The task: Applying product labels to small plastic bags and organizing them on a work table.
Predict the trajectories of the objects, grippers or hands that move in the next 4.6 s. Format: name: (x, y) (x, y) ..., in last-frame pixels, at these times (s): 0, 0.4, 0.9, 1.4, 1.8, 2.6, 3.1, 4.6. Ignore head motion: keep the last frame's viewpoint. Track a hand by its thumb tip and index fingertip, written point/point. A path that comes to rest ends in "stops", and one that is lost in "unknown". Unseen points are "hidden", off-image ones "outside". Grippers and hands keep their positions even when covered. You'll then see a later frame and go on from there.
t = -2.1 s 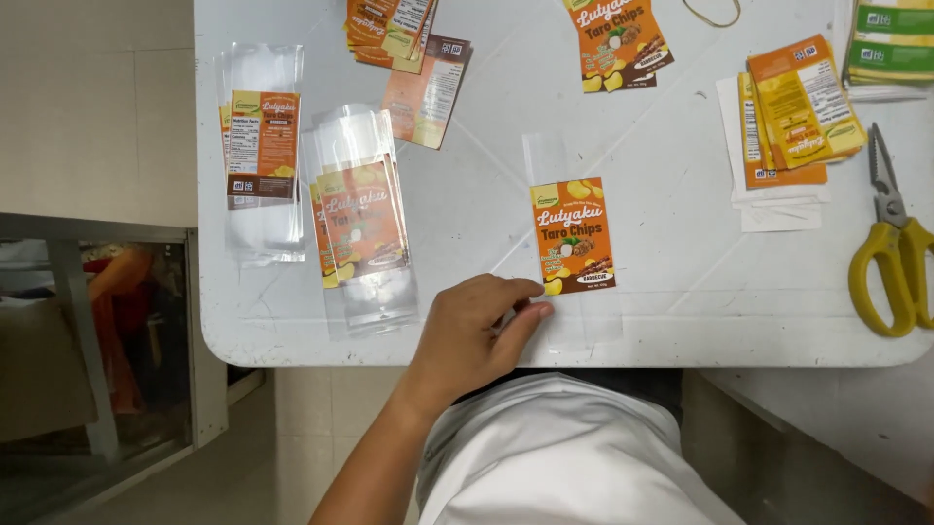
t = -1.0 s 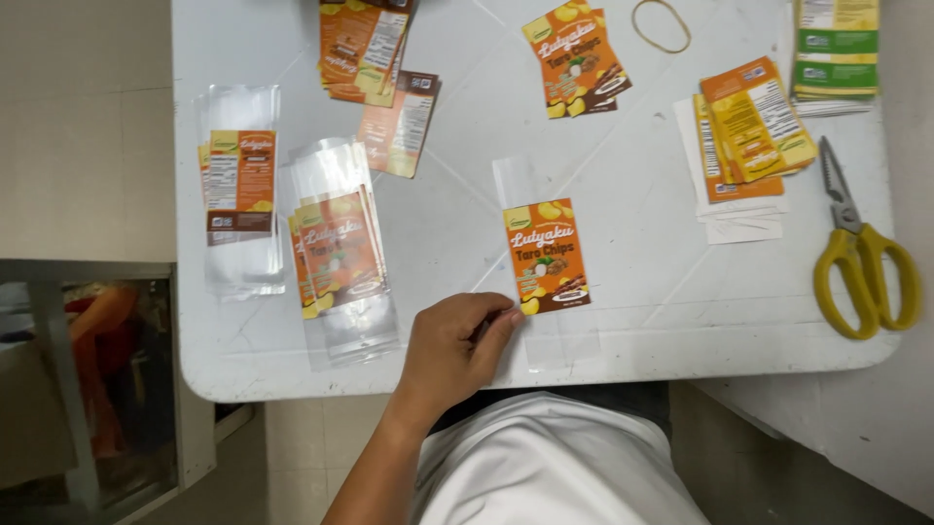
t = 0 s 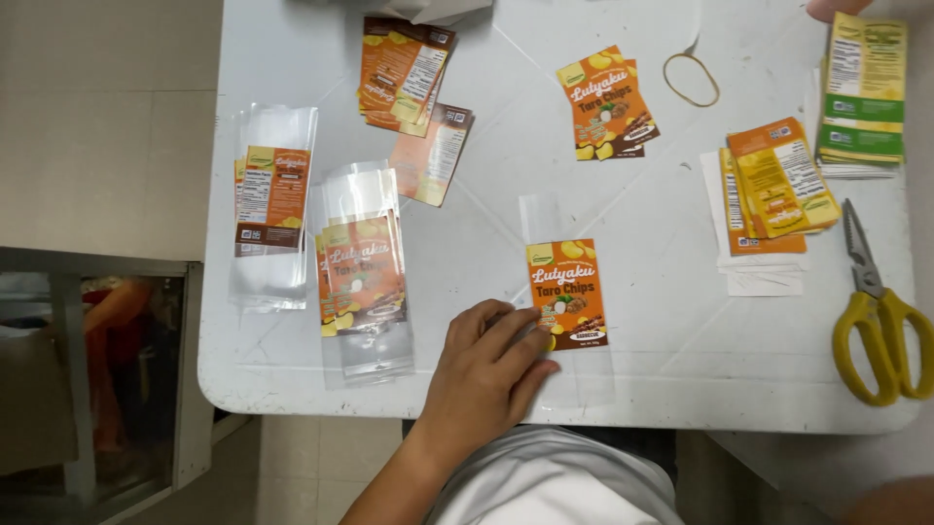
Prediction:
clear plastic bag with taro chips label: (568, 296) (567, 297) (567, 296) (577, 305) (560, 290) (531, 253) (449, 306) hidden
stack of labeled clear plastic bags: (362, 273) (362, 273) (362, 273) (362, 273) (362, 273) (357, 274) (405, 309) (432, 369)
left hand: (551, 357)/(543, 335) (558, 359)/(541, 337) (554, 353)/(542, 334) (539, 267)/(536, 254) (529, 273)/(521, 271) (372, 344)/(321, 329) (417, 410)/(411, 365) (466, 456)/(481, 435)
right hand: (865, 294)/(855, 270) (568, 245)/(583, 182) (574, 234)/(587, 214) (584, 234)/(592, 219) (597, 217)/(597, 212) (561, 254)/(561, 245) (471, 298)/(478, 292) (440, 378)/(431, 326)

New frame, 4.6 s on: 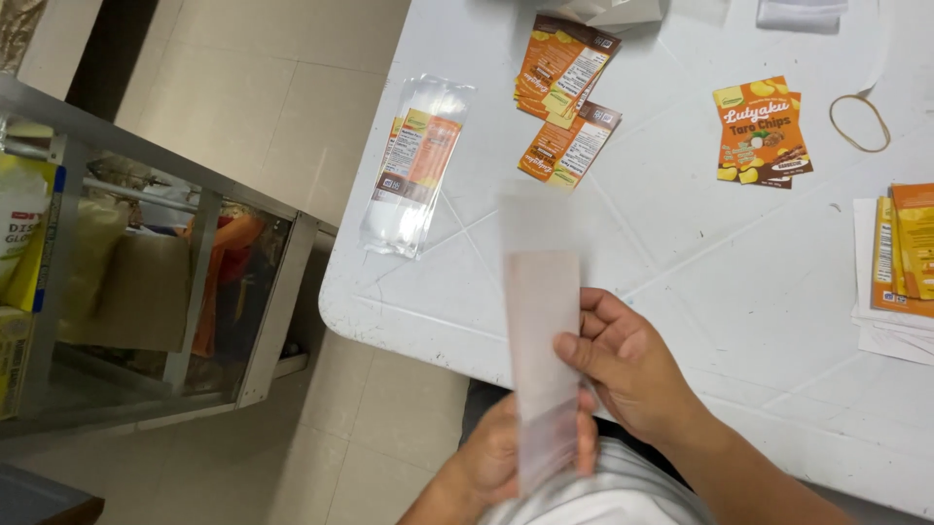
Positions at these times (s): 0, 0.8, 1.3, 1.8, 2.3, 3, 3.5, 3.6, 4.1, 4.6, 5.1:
stack of labeled clear plastic bags: (544, 335) (479, 266) stops
small stack of orange taro chips front labels: (762, 133) (759, 123) (757, 126) (763, 124) (627, 204) (466, 5) stops
orange nutrition facts label: (566, 67) (566, 67) (566, 67) (566, 67) (566, 67) (566, 67) (566, 67) (566, 67) (582, 67) (728, 145) (834, 290)
clear plastic bag with taro chips label: hidden hidden hidden hidden hidden hidden hidden hidden hidden (458, 241) (678, 268)
left hand: (564, 423)/(582, 408) (458, 309)/(437, 270) (447, 304)/(433, 277) (452, 293)/(437, 266) (619, 188)/(619, 169) (453, 11)/outside (455, 278)/(421, 239) (482, 308)/(420, 257) (487, 317)/(426, 264) (420, 297)/(401, 270) (646, 341)/(639, 316)
right hand: (560, 341)/(553, 296) (710, 170)/(761, 134) (758, 144)/(790, 114) (763, 158)/(794, 77) (623, 222)/(641, 149) (633, 218)/(630, 183) (638, 125)/(632, 121) (617, 86)/(627, 83) (627, 52)/(631, 46) (775, 124)/(782, 109) (894, 332)/outside

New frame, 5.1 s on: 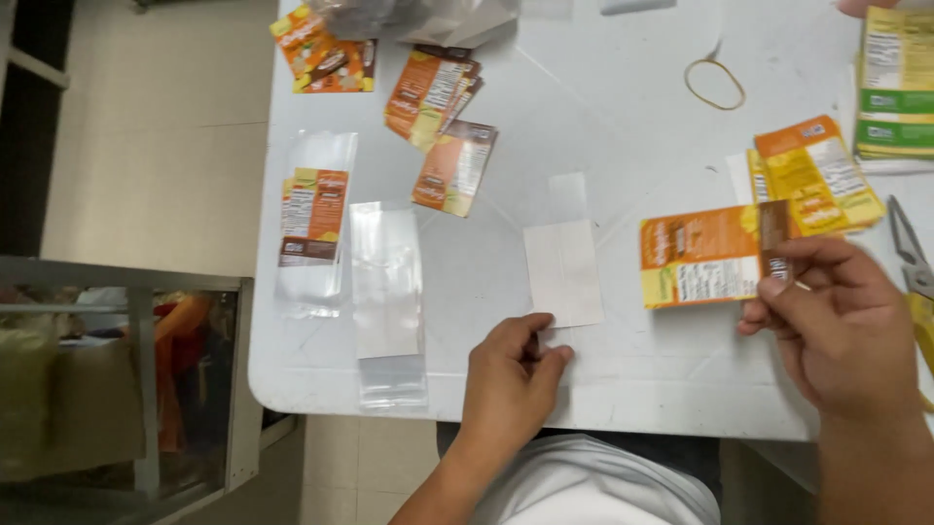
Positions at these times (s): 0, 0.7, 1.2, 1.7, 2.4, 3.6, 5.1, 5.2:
orange nutrition facts label: (715, 255) (596, 305) (598, 317) (579, 330) (571, 324) (582, 307) (566, 281) (566, 280)
clear plastic bag with taro chips label: (563, 273) (588, 248) stops
left hand: (556, 348)/(549, 323) (564, 326)/(536, 315) (569, 317)/(540, 329) (605, 320)/(588, 335) (608, 329)/(580, 335) (611, 312)/(584, 328) (607, 318)/(614, 321) (602, 321)/(607, 325)
right hand: (775, 284)/(799, 241) (663, 329)/(693, 301) (615, 332)/(610, 323) (627, 341)/(628, 322) (629, 343)/(656, 330) (632, 325)/(655, 330) (626, 323)/(656, 337) (626, 319)/(651, 338)

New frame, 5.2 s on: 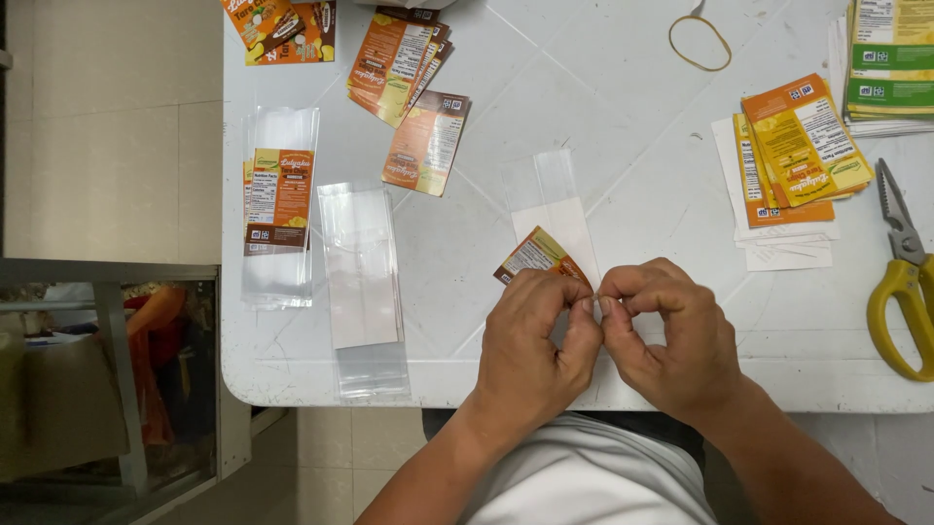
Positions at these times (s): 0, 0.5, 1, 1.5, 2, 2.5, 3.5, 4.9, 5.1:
orange nutrition facts label: (541, 261) (564, 332) (575, 304) (557, 275) (554, 248) (557, 255) (557, 255) (556, 217) (555, 228)
white label backing paper: hidden (551, 277) hidden hidden hidden hidden hidden (573, 234) (553, 256)
left hand: (579, 304)/(584, 307) (541, 298)/(549, 300) (568, 285)/(558, 266) (561, 276)/(511, 192) (547, 253)/(517, 215) (549, 270)/(536, 240) (552, 279)/(537, 232) (566, 238)/(496, 168) (536, 273)/(477, 189)
right hand: (606, 299)/(630, 318) (583, 351)/(553, 303) (576, 316)/(566, 330) (580, 270)/(570, 277) (589, 260)/(605, 260) (596, 270)/(614, 271) (597, 270)/(615, 271) (565, 215)/(556, 216) (564, 220)/(555, 217)

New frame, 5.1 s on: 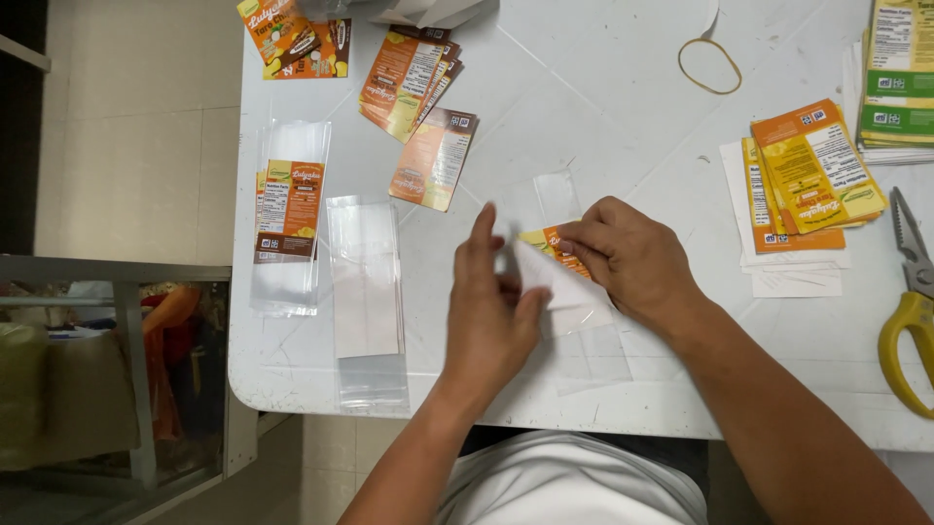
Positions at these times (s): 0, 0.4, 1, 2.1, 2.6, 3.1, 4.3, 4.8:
stack of labeled clear plastic bags: (368, 302) (368, 302) (368, 302) (368, 302) (368, 302) (332, 314) (196, 358) (573, 288)
orange nutrition facts label: (559, 248) (553, 264) (568, 321) (448, 301) (448, 297) (445, 302) (381, 312) (342, 304)
clear plastic bag with taro chips label: (578, 303) (548, 279) (552, 326) (437, 309) (436, 302) (432, 309) (381, 312) (341, 307)
white label backing paper: (555, 279) (422, 379) (386, 303) outside outside hidden hidden hidden
left hand: (537, 294)/(481, 209) (404, 375)/(357, 356) (370, 325)/(376, 309) outside (337, 303)/(329, 280) (407, 408)/(342, 350) (226, 388)/(200, 361) (529, 345)/(522, 325)
right hand: (568, 240)/(560, 237) (523, 342)/(545, 272) (562, 455)/(554, 351) (436, 408)/(432, 342) (440, 391)/(441, 338) (460, 385)/(449, 334) (385, 413)/(390, 346) (586, 288)/(592, 245)

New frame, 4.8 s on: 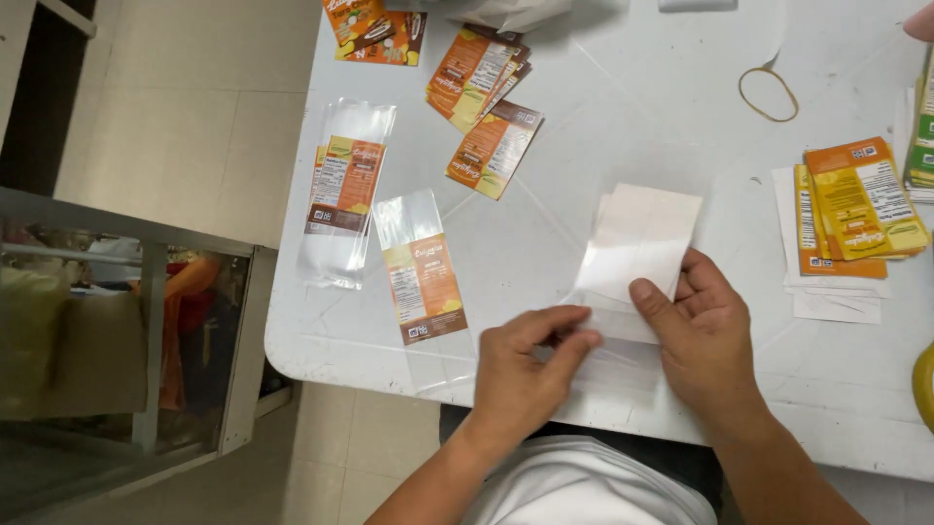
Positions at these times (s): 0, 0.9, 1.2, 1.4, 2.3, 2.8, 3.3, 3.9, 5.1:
stack of labeled clear plastic bags: (636, 277) (491, 300) (494, 294) (517, 276) stops
clear plastic bag with taro chips label: hidden (505, 261) (549, 265) (617, 280) (678, 265) stops
orange nutrition facts label: (495, 149) (495, 149) (495, 149) (495, 149) (448, 169) (565, 272) (615, 322) (637, 307) (624, 332)
left hand: (587, 328)/(581, 309) (453, 337)/(441, 309) (466, 333)/(462, 311) (464, 277)/(461, 259) (419, 200)/(403, 174) (501, 272)/(504, 270) (611, 315)/(564, 288) (613, 306)/(594, 319) (677, 327)/(637, 329)
right hand: (645, 281)/(650, 243) (529, 302)/(547, 320) (591, 314)/(596, 322) (656, 330)/(672, 315) (658, 340)/(675, 330) (663, 342)/(687, 329) (689, 311)/(692, 306) (644, 342)/(642, 330) (673, 333)/(699, 326)

